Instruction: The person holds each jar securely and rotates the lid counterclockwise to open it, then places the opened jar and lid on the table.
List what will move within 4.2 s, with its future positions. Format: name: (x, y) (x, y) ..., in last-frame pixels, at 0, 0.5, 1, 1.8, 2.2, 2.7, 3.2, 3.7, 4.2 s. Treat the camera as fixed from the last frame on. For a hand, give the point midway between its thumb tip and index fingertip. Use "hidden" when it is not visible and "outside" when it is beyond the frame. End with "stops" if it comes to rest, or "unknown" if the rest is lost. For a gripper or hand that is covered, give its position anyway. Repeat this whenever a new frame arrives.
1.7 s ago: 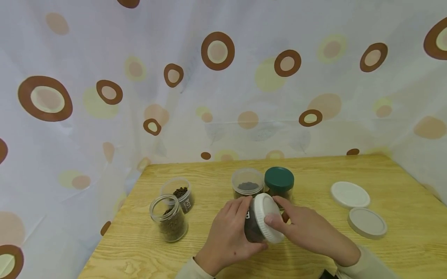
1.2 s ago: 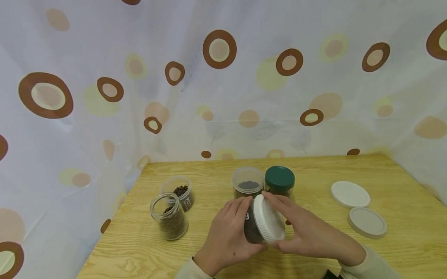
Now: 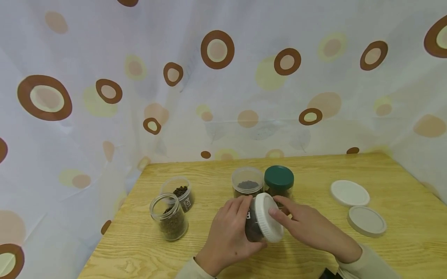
right hand: (273, 202) (269, 211) (269, 211) (269, 204) (270, 209) (270, 212) (271, 202) (274, 199) (268, 209)

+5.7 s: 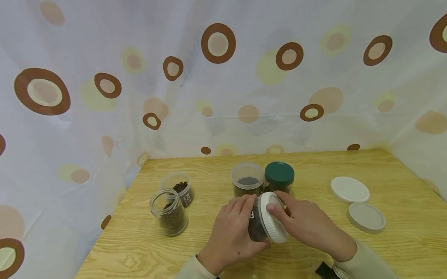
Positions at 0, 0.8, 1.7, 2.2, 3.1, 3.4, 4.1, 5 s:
labeled clear plastic jar of dark pellets: (256, 221) (254, 222) (254, 220) (255, 221) (242, 226) (217, 234) (175, 241) (171, 246)
white ribbed screw lid: (274, 217) (270, 218) (272, 216) (273, 217) (281, 213) (288, 215) (301, 223) (306, 227)
left hand: (267, 216) (265, 216) (266, 216) (267, 216) (243, 219) (218, 229) (179, 237) (170, 244)
right hand: (272, 197) (267, 209) (273, 199) (271, 206) (278, 203) (283, 206) (295, 213) (301, 216)

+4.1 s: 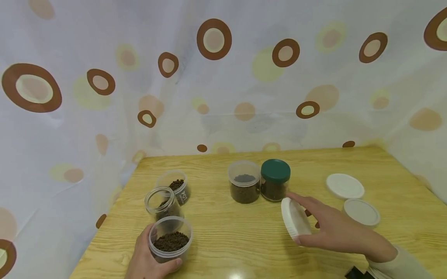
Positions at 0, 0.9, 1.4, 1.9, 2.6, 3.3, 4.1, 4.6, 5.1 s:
white ribbed screw lid: (296, 221) (302, 225) (310, 223) (323, 223) (357, 240) (367, 245) (374, 244) stops
left hand: (175, 236) (167, 242) (158, 236) (198, 221) (219, 216) (223, 220) (225, 221) (225, 219) (231, 203)
right hand: (291, 210) (296, 213) (304, 212) (316, 214) (350, 230) (361, 237) (343, 222) (299, 213) (285, 213)

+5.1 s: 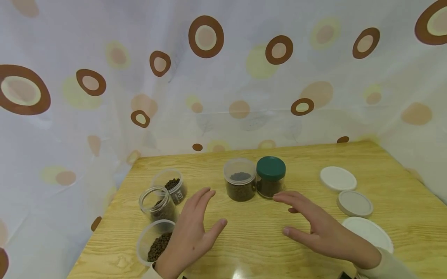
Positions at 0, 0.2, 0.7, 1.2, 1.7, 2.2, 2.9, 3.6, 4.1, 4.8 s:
clear jar of dark beans: (240, 184) (240, 184) (240, 184) (242, 184) (243, 185) (243, 185) (240, 187) (236, 181) (244, 190) (250, 190)
translucent plastic lid: (240, 170) (240, 170) (240, 170) (241, 170) (241, 171) (242, 171) (237, 173) (235, 164) (247, 170) (256, 179)
left hand: (226, 201) (230, 193) (238, 176) (250, 174) (251, 173) (250, 173) (241, 171) (239, 165) (251, 169) (259, 179)
right hand: (280, 209) (279, 210) (275, 210) (276, 212) (279, 216) (280, 218) (275, 214) (278, 207) (283, 202) (283, 192)

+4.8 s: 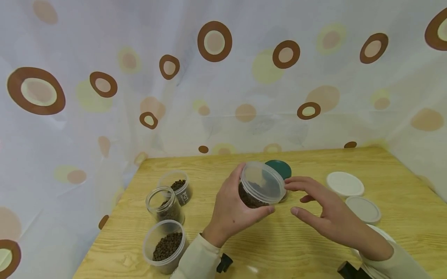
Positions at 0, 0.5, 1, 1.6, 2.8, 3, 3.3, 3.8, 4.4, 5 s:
clear jar of dark beans: (256, 192) (262, 202) (265, 206) (261, 209) (260, 211) (260, 210) (260, 210) (259, 208) (257, 211) (255, 211)
translucent plastic lid: (263, 182) (272, 195) (278, 202) (280, 201) (277, 202) (277, 201) (277, 201) (276, 199) (273, 203) (272, 203)
left hand: (265, 182) (273, 195) (278, 203) (269, 205) (267, 208) (267, 207) (267, 207) (265, 206) stops
right hand: (289, 196) (279, 194) (274, 194) (277, 195) (275, 197) (274, 196) (274, 196) (274, 193) (272, 197) (272, 197)

